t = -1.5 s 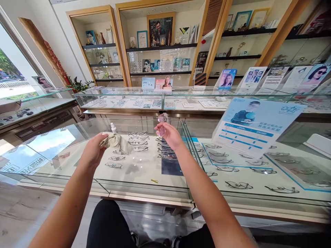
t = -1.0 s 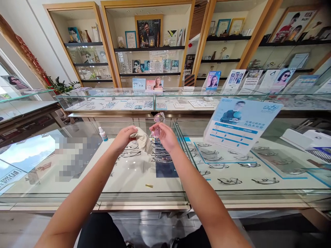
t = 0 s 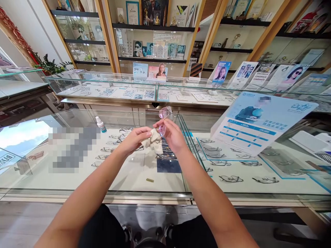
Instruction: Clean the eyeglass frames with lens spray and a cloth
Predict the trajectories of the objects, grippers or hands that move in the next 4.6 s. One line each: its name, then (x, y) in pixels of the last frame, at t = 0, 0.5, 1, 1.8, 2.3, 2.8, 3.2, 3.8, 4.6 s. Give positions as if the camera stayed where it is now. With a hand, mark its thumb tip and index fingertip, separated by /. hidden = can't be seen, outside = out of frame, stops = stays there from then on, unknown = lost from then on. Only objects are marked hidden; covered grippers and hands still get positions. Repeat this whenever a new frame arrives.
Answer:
thin rose-gold round eyeglasses: (164, 121) (165, 120) (162, 121) (159, 121) (158, 121) (153, 119) (153, 118) (157, 120) (159, 119)
beige cleaning cloth: (153, 143) (150, 140) (148, 132) (151, 141) (153, 140) (151, 138) (152, 141) (154, 140) (154, 138)
left hand: (153, 133)/(154, 136) (152, 129)/(150, 134) (144, 124)/(147, 130) (155, 133)/(147, 135) (156, 133)/(155, 139) (157, 134)/(157, 134) (154, 131)/(155, 140) (157, 134)/(158, 138) (161, 140)/(158, 137)
right hand: (163, 120)/(158, 125) (165, 120)/(160, 124) (162, 121)/(157, 126) (155, 125)/(151, 129) (154, 126)/(147, 129) (151, 131)/(147, 125) (151, 131)/(147, 125) (156, 126)/(151, 127) (156, 125)/(152, 128)

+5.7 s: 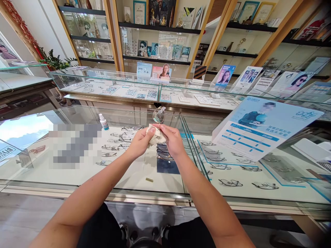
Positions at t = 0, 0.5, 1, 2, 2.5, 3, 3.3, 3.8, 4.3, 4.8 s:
thin rose-gold round eyeglasses: (158, 121) (161, 120) (160, 121) (153, 135) (154, 135) (156, 137) (156, 139) (157, 141) (159, 139) (153, 143)
beige cleaning cloth: (154, 136) (156, 137) (151, 137) (147, 128) (147, 126) (149, 129) (147, 131) (147, 134) (149, 129) (145, 132)
left hand: (157, 128)/(155, 138) (164, 138)/(160, 136) (156, 128)/(154, 135) (150, 121)/(150, 127) (150, 122)/(150, 126) (158, 132)/(155, 128) (158, 133)/(156, 130) (153, 124)/(155, 132) (155, 133)/(157, 126) (153, 126)/(150, 133)
right hand: (159, 125)/(152, 126) (160, 125)/(159, 127) (157, 128)/(155, 129) (152, 131)/(153, 138) (152, 131)/(152, 137) (154, 132)/(155, 138) (152, 135)/(157, 142) (153, 136)/(155, 143) (155, 132)/(156, 138) (150, 136)/(151, 143)

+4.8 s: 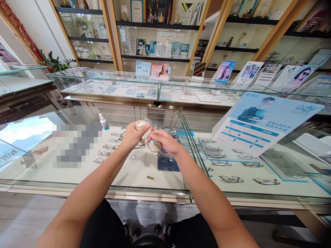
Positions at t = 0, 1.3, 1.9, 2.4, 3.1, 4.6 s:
thin rose-gold round eyeglasses: (152, 141) (152, 139) (162, 117) (163, 117) (151, 122) (148, 120)
beige cleaning cloth: (144, 131) (145, 129) (138, 134) (139, 137) (136, 137) (129, 126)
left hand: (152, 125)/(150, 131) (146, 118)/(148, 128) (143, 116)/(137, 127) (149, 122)/(143, 126) (141, 117)/(141, 128) (145, 121)/(133, 113)
right hand: (148, 134)/(150, 141) (149, 130)/(150, 138) (164, 120)/(164, 127) (166, 119)/(165, 126) (160, 125)/(161, 132) (156, 128)/(161, 117)

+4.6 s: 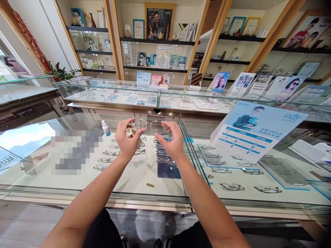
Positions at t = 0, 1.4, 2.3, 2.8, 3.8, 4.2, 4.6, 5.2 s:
thin rose-gold round eyeglasses: (148, 126) (160, 93) (164, 92) stops
beige cleaning cloth: (131, 132) (119, 100) (131, 104) (133, 105) stops
left hand: (146, 127)/(135, 119) (151, 96)/(133, 74) (158, 102)/(145, 82) (160, 104)/(147, 85) (162, 104)/(148, 87) stops
right hand: (156, 134)/(160, 124) (182, 100)/(188, 76) (181, 101)/(182, 86) (177, 101)/(181, 89) (176, 102)/(184, 91) stops

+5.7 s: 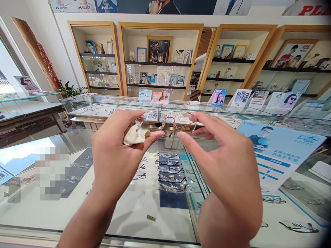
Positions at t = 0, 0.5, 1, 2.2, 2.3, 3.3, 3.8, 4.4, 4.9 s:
thin rose-gold round eyeglasses: (169, 121) (169, 121) (169, 121) (168, 119) (167, 116) (167, 109) (165, 108) stops
beige cleaning cloth: (136, 135) (136, 135) (136, 135) (133, 131) (132, 129) (135, 126) (137, 128) (134, 130) (135, 127)
left hand: (167, 135)/(151, 115) (168, 134)/(152, 115) (167, 133)/(151, 114) (163, 128)/(148, 109) (162, 125)/(147, 108) (159, 119)/(139, 98) (163, 121)/(136, 97) (157, 118)/(133, 98) (156, 119)/(135, 96)
right hand: (181, 130)/(185, 118) (181, 130)/(186, 118) (180, 130)/(184, 119) (181, 129)/(185, 119) (181, 128)/(186, 116) (183, 123)/(189, 98) (182, 122)/(186, 99) (205, 112)/(190, 100) (204, 113)/(187, 102)

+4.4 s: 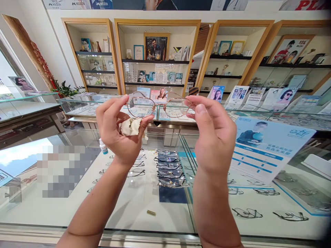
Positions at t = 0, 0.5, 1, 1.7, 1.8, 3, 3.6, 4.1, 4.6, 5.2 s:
thin rose-gold round eyeglasses: (159, 106) (159, 107) (161, 109) (160, 120) (162, 123) (163, 113) (150, 121) (126, 163) (134, 170) (134, 169)
beige cleaning cloth: (131, 127) (132, 124) (134, 123) (140, 123) (141, 124) (141, 126) (134, 132) (84, 173) hidden hidden
left hand: (153, 115)/(129, 96) (153, 116)/(131, 94) (155, 117)/(134, 96) (163, 124)/(153, 102) (164, 127)/(156, 103) (162, 116)/(155, 124) (151, 124)/(148, 130) (116, 173)/(122, 170) (122, 181)/(126, 180) (116, 172)/(113, 169)
right hand: (198, 108)/(184, 97) (197, 109)/(181, 99) (198, 108)/(185, 100) (175, 117)/(171, 119) (168, 121)/(169, 128) (166, 116)/(166, 122) (156, 132)/(151, 135) (152, 141)/(154, 149) (174, 141)/(178, 152) (174, 146)/(176, 149)

